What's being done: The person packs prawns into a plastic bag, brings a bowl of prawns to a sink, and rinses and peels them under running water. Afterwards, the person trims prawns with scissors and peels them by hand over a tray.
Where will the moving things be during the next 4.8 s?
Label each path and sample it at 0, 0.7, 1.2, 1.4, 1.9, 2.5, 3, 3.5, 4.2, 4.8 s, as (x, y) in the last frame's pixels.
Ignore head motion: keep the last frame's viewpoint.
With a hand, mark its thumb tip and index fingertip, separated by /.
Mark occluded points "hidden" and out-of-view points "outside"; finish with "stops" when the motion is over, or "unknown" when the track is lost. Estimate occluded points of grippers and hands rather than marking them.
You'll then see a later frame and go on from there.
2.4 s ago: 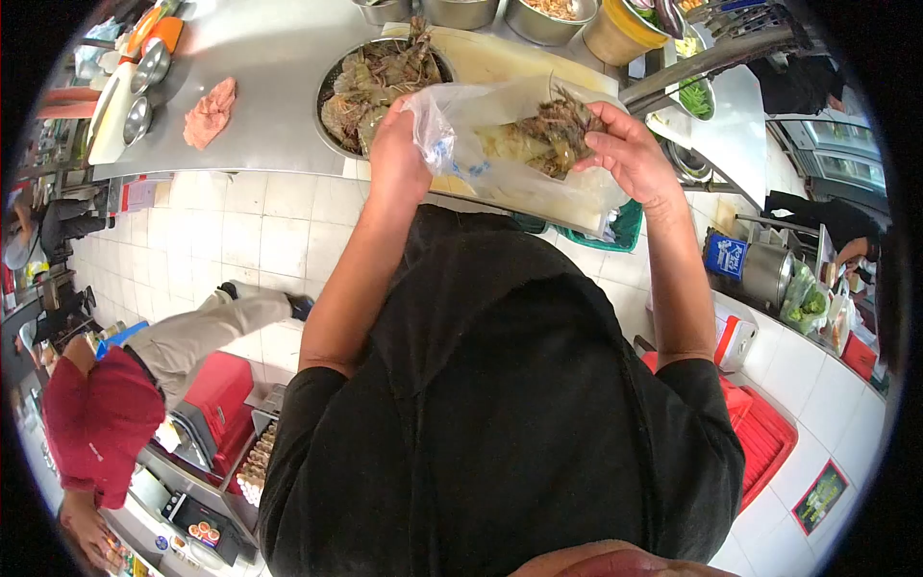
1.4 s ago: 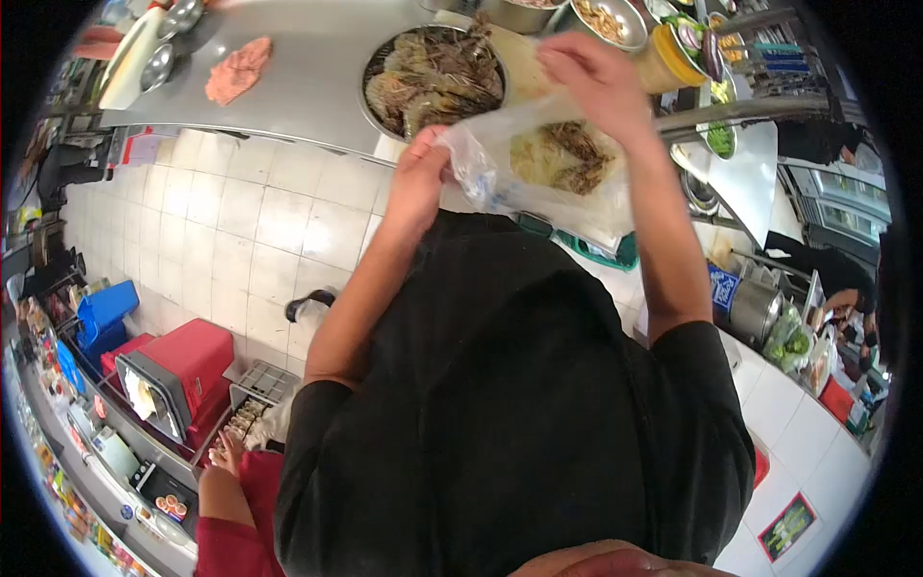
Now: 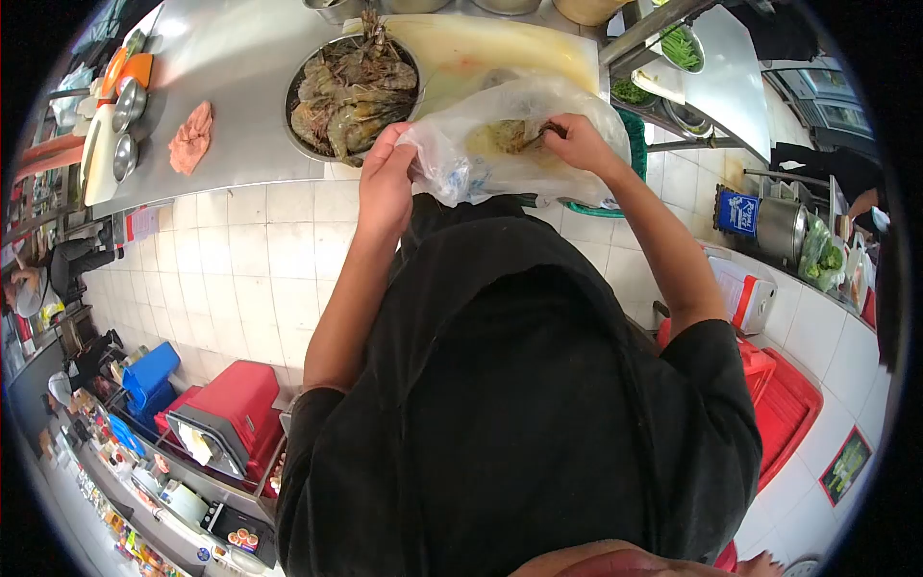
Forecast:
clear plastic bag: (512, 141) (508, 141) (498, 141) (501, 156) (462, 165) (504, 124) (502, 114) (459, 127) (439, 171) (457, 139)
raw prawn: (516, 137) (508, 130) (521, 127) (488, 82) (308, 81) hidden hidden hidden hidden hidden
raw prawn: hidden hidden hidden hidden hidden hidden (494, 81) (480, 112) (317, 79) (309, 88)
left hand: (412, 141)/(423, 128) (412, 142)/(425, 130) (408, 143)/(420, 132) (414, 145)/(428, 135) (393, 163)/(404, 153) (408, 79)/(422, 64) (408, 84)/(422, 71) (355, 119)/(364, 105) (370, 174)/(380, 160) (372, 117)/(384, 105)
right hand: (546, 135)/(539, 130) (526, 152)/(523, 140) (531, 123)/(537, 127) (498, 76)/(504, 79) (325, 78)/(331, 59) (643, 77)/(667, 81) (496, 91)/(492, 70) (500, 112)/(497, 99) (339, 66)/(353, 54) (513, 122)/(503, 99)

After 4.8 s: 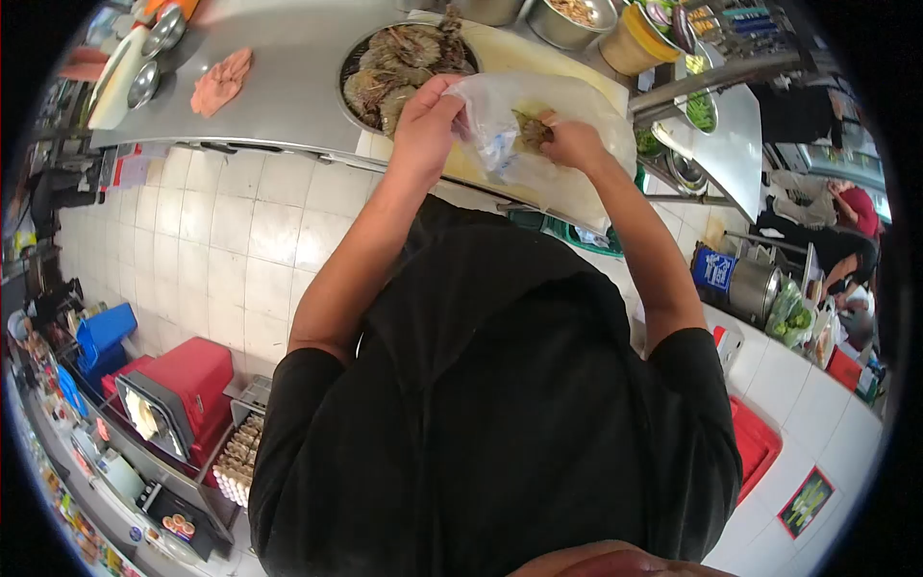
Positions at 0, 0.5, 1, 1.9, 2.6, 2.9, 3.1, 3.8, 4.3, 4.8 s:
clear plastic bag: (531, 137) (549, 144) (561, 150) (543, 151) (522, 169) (495, 161) (509, 135) (531, 149) (653, 349) (629, 433)
raw prawn: (532, 133) (559, 143) (568, 144) (566, 145) (443, 31) (376, 42) (376, 42) hidden hidden hidden
left hand: (458, 96)/(473, 88) (456, 111)/(470, 99) (474, 117)/(490, 107) (460, 120)/(474, 108) (450, 145)/(463, 140) (428, 135)/(444, 127) (417, 116)/(434, 107) (514, 168)/(529, 160) (528, 279)/(532, 268) (533, 314)/(532, 309)
right hand: (551, 143)/(545, 121) (578, 134)/(578, 127) (671, 149)/(670, 141) (565, 130)/(559, 123) (459, 30)/(453, 8) (391, 46)/(393, 23) (532, 57)/(527, 17) (501, 190)/(513, 171) (651, 365)/(658, 356) (624, 443)/(630, 438)

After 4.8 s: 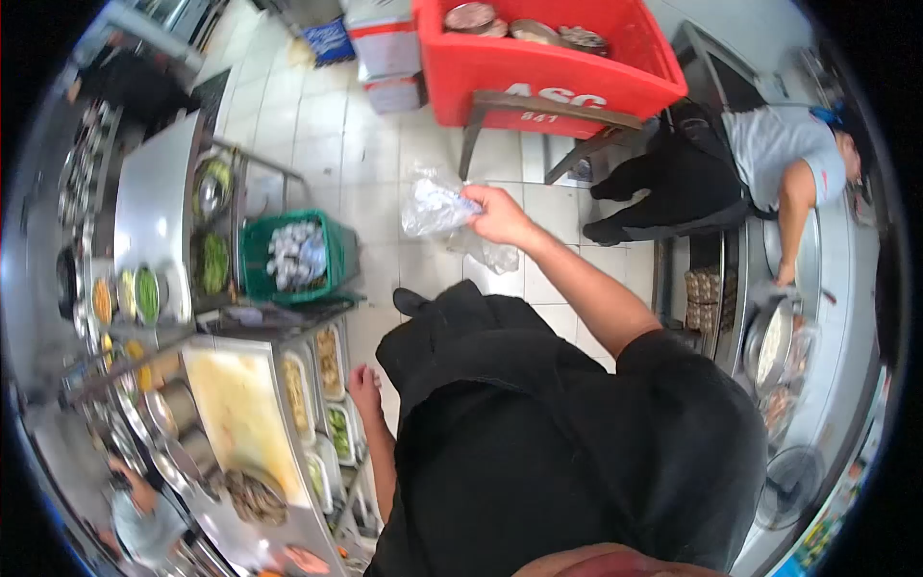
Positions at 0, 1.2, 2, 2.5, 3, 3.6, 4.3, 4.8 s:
clear plastic bag: (450, 216) (694, 31) hidden hidden hidden hidden hidden hidden
metal bowl of prawns: (255, 496) (255, 496) (255, 496) (255, 496) (255, 496) (256, 497) (294, 471) (436, 451)
left hand: (367, 369)/(366, 366) (412, 215)/(409, 217) (366, 288)/(363, 287) (374, 390)/(379, 385) (392, 409)/(393, 405) (455, 339)/(456, 336) (480, 287)/(481, 285) (534, 220)/(533, 222)
right hand: (469, 217)/(461, 206) (692, 30)/(709, 40) outside (275, 288)/(281, 291) (244, 444)/(252, 439) (261, 482)/(268, 483) (284, 437)/(290, 445) (398, 420)/(412, 430)

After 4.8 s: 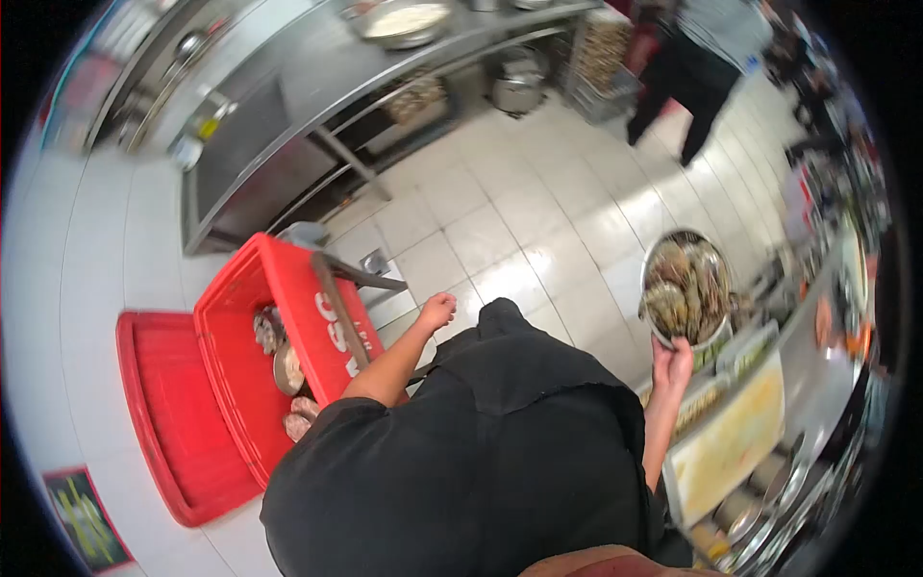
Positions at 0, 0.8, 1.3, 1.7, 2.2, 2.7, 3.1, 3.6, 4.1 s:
metal bowl of prawns: (685, 288) (489, 112) (350, 91) (290, 97) (268, 131) (298, 156) (287, 149) stops
left hand: (453, 303)/(455, 302) (369, 220)/(371, 219) (273, 194)/(275, 194) (231, 209)/(230, 209) (220, 229)/(219, 229) (225, 224)/(222, 225) (227, 227)/(223, 229) (218, 221)/(213, 221) (199, 203)/(196, 202)
right hand: (673, 339)/(677, 319) (497, 122)/(495, 114) (356, 79)/(353, 84) (289, 88)/(286, 93) (266, 126)/(266, 128) (291, 149)/(292, 151) (265, 144)/(271, 147) (224, 113)/(224, 118) (223, 107)/(225, 112)

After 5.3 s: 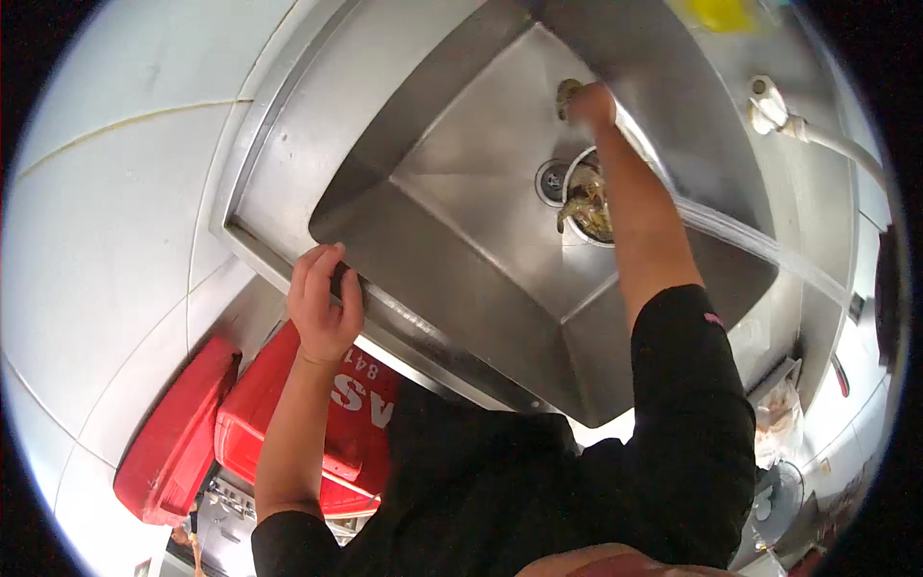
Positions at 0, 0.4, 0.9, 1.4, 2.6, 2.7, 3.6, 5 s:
raw prawn: (568, 98) (554, 98) (584, 106) (670, 231) (733, 316) (734, 356) (733, 260) (751, 262)
left hand: (346, 273)/(340, 251) (347, 276)/(339, 251) (346, 275)/(337, 252) (355, 304)/(345, 280) (695, 361)/(703, 326) (718, 377)/(727, 347) (741, 265)/(752, 244) (759, 267)/(774, 247)
right hand: (574, 99)/(586, 90) (565, 96)/(581, 86) (591, 104)/(591, 96) (710, 212)/(702, 215) (745, 336)/(752, 308) (740, 379)/(749, 352) (714, 321)/(715, 299) unknown

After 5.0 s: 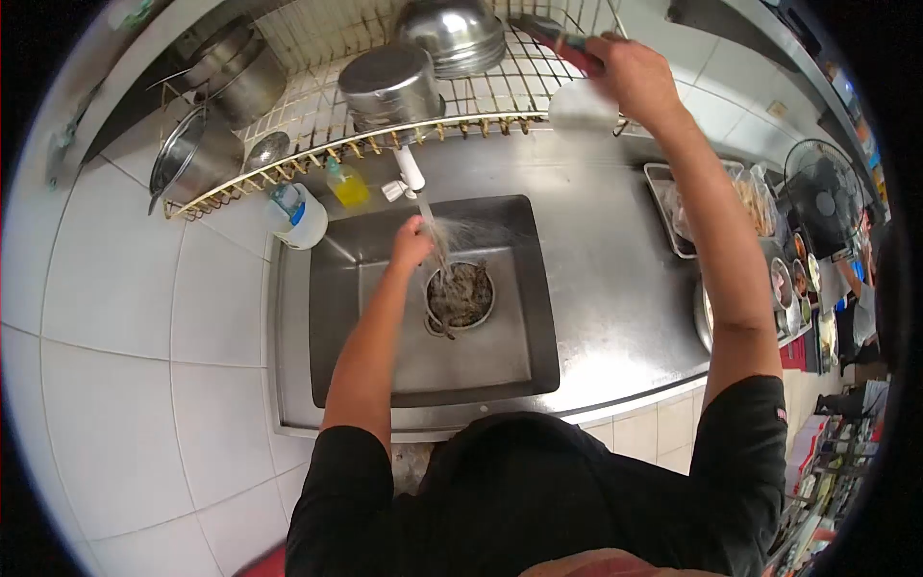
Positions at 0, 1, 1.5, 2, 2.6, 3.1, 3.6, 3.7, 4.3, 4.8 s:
raw prawn: (437, 238) hidden hidden (423, 262) (453, 295) (612, 293) (606, 314) (606, 314) hidden hidden
small steel bowl: (450, 26) hidden hidden hidden (628, 310) (618, 311) (613, 298) stops
red and grey kitchen tool: (565, 43) (600, 80) hidden hidden hidden hidden hidden hidden hidden hidden

